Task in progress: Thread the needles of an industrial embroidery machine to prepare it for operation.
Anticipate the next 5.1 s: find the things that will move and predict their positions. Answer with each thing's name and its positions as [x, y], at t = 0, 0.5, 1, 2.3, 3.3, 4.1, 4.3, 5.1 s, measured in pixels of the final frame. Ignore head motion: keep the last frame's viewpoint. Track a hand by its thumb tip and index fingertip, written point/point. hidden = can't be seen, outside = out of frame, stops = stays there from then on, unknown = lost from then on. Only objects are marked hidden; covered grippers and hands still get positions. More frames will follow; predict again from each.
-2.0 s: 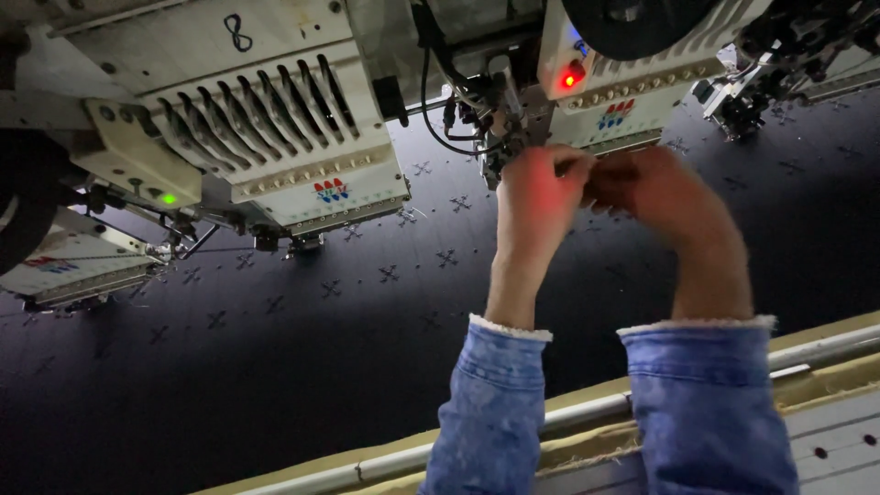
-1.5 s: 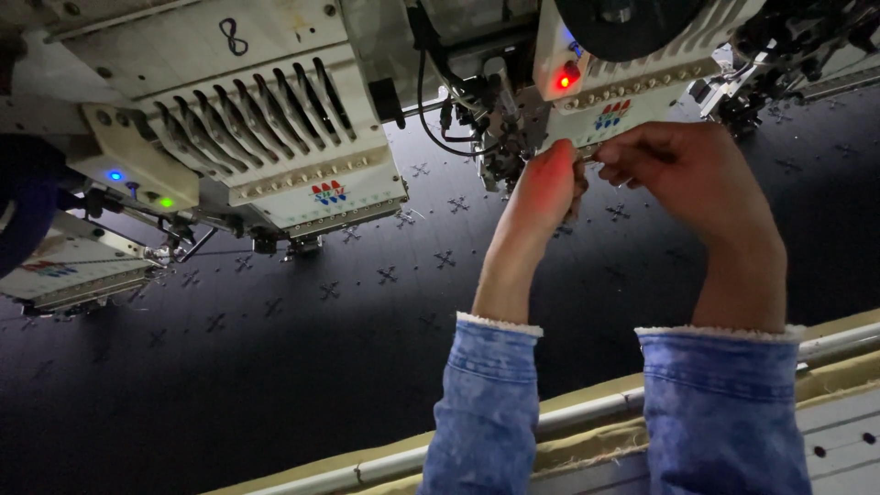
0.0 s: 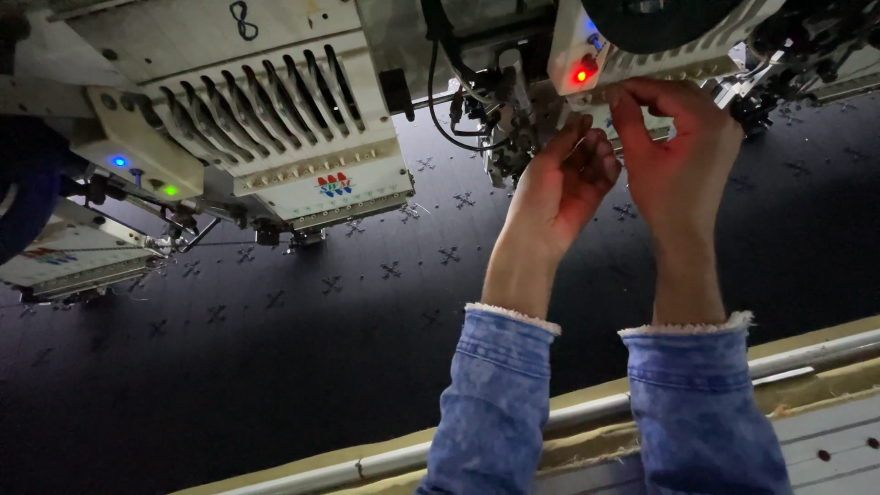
thin metal threading wire: hidden [607, 123] hidden [604, 135] [575, 142] hidden hidden hidden
fine embroidery thread: [594, 113] [602, 118] [584, 116] [589, 116] [585, 111] [574, 107] [546, 169] [545, 172]
left hand: [579, 121]/[586, 123] [592, 115]/[597, 146] [580, 122]/[571, 143] [579, 121]/[586, 123] [578, 117]/[581, 126] [575, 118]/[569, 123] [569, 172]/[565, 195] [537, 171]/[552, 197]
right hand: [618, 95]/[614, 87] [619, 116]/[618, 107] [603, 110]/[602, 97] [609, 111]/[604, 102] [613, 91]/[614, 81] [594, 109]/[601, 85] [601, 181]/[579, 162] [584, 167]/[583, 161]

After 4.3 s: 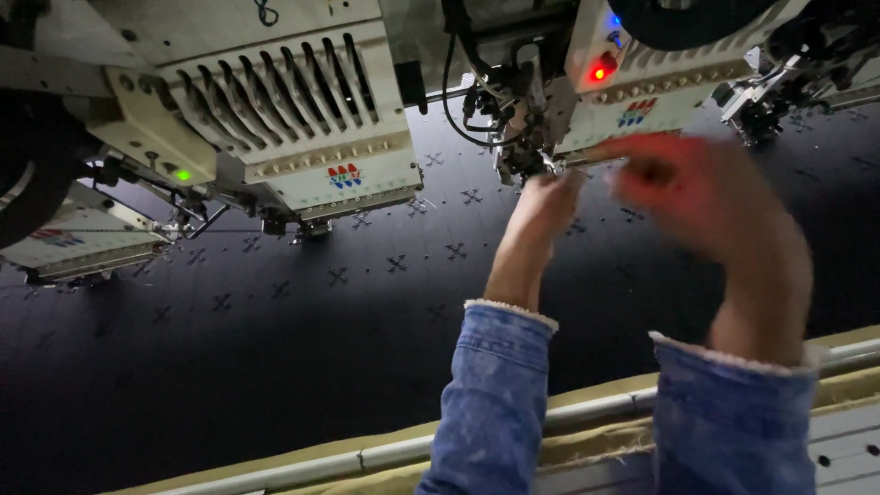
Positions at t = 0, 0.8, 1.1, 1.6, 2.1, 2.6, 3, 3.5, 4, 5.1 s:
left hand: [580, 171]/[576, 194] [547, 169]/[562, 196] [565, 161]/[574, 189] [565, 166]/[573, 174] [569, 166]/[574, 173] [568, 169]/[570, 174] [565, 169]/[567, 173] [568, 167]/[573, 172] [564, 169]/[565, 178] [563, 200]/[570, 198]
right hand: [614, 180]/[592, 161] [596, 167]/[595, 161] [597, 165]/[595, 161] [602, 137]/[602, 137] [588, 143]/[596, 144] [578, 147]/[584, 147] [588, 142]/[589, 144] [584, 148]/[583, 150] [603, 148]/[594, 150] [597, 180]/[597, 190]

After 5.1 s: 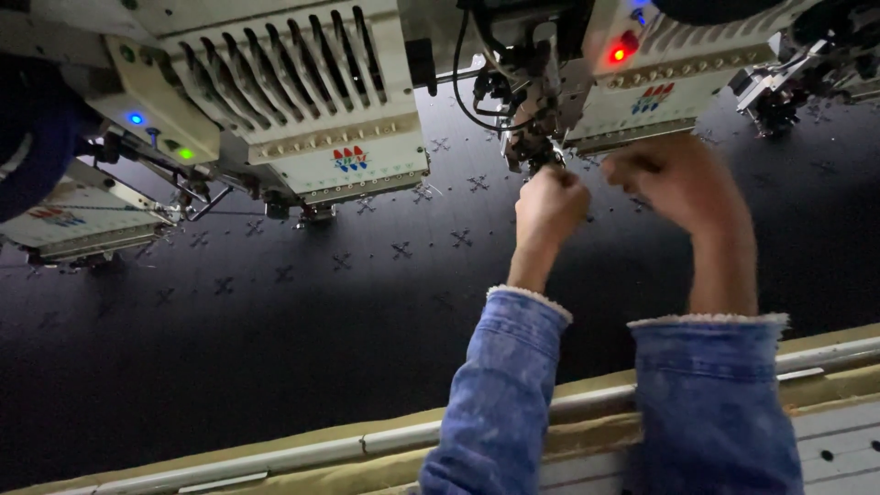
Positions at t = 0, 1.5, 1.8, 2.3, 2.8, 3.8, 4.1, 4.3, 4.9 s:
fine embroidery thread: [567, 165] [584, 192] [586, 197] [577, 175] [570, 180] [563, 181] [568, 180] [562, 173] [566, 168]
left hand: [572, 186]/[579, 184] [565, 215]/[588, 207] [574, 220]/[590, 211] [572, 196]/[589, 180] [578, 193]/[578, 194] [561, 176]/[564, 189] [556, 183]/[558, 179] [546, 172]/[544, 178] [553, 169]/[551, 185]
right hand: [608, 165]/[607, 175] [592, 178]/[590, 177] [591, 174]/[587, 173] [592, 230]/[589, 239] [597, 233]/[577, 158] [585, 192]/[573, 184] [587, 188]/[575, 187] [593, 187]/[584, 184] [580, 164]/[588, 162]

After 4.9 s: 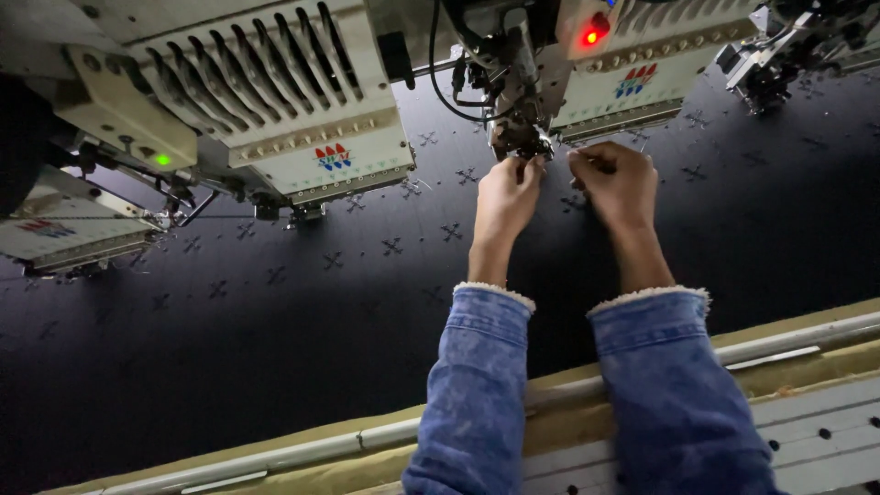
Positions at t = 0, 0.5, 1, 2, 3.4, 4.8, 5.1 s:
left hand: [540, 158]/[540, 175] [544, 170]/[538, 172] [545, 175]/[541, 173] [545, 175]/[547, 170] [547, 158]/[541, 154] stops
right hand: [568, 152]/[576, 150] [567, 151]/[567, 150] [567, 155]/[567, 150] [568, 153]/[568, 148] [582, 154]/[576, 146] [577, 168]/[574, 157] [576, 168]/[572, 158]

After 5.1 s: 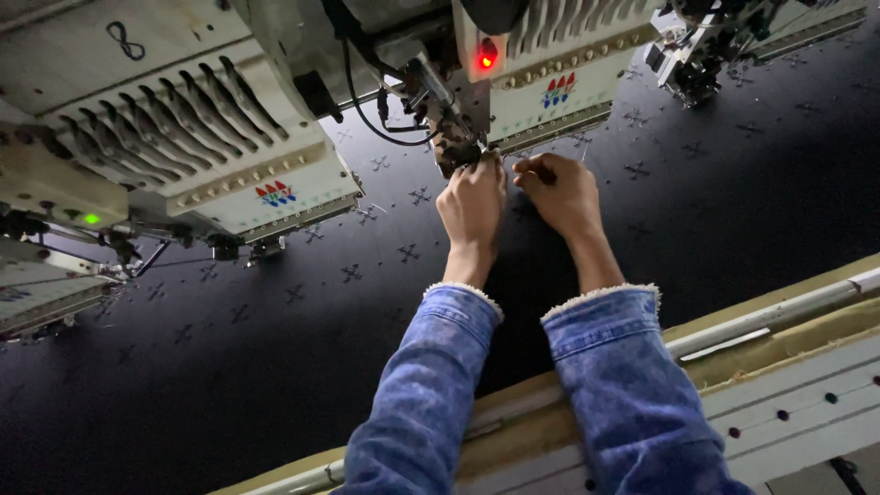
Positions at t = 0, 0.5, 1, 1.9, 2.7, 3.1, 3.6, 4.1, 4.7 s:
fine embroidery thread: [505, 159] [498, 175] [505, 202] [506, 185] [504, 185] [510, 183] [505, 171] [501, 181] [514, 144]
left hand: [498, 168]/[491, 165] [498, 204]/[488, 189] [531, 253]/[525, 254] [518, 222]/[522, 222] [520, 227]/[521, 229] [523, 231]/[520, 229] [549, 296]/[552, 290] [559, 314]/[567, 311] [523, 290]/[531, 290]
right hand: [522, 177]/[518, 167] [523, 174]/[518, 163] [499, 182]/[503, 173] [522, 190]/[509, 159] [526, 183]/[501, 163] [528, 181]/[510, 159] [523, 189]/[509, 165] [496, 191]/[518, 192] [523, 133]/[516, 148]

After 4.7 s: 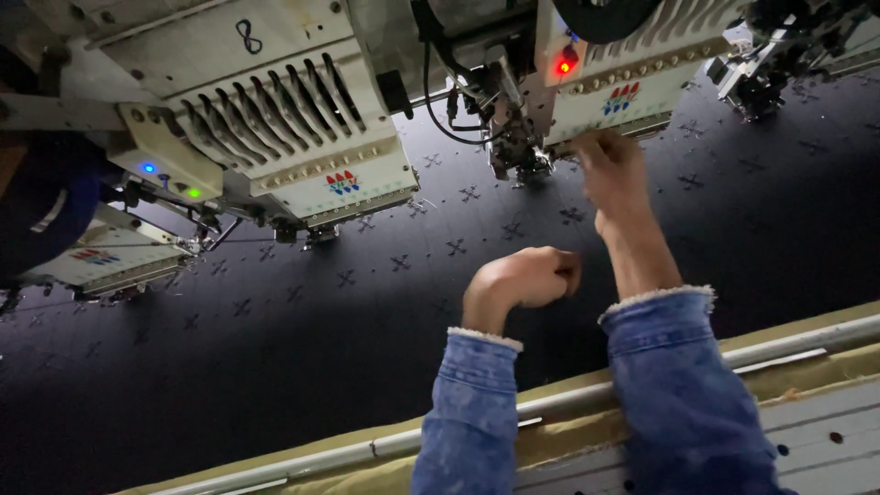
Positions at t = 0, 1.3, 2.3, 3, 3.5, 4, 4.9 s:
left hand: [570, 290]/[575, 292] outside unknown
right hand: [580, 139]/[572, 152] outside unknown

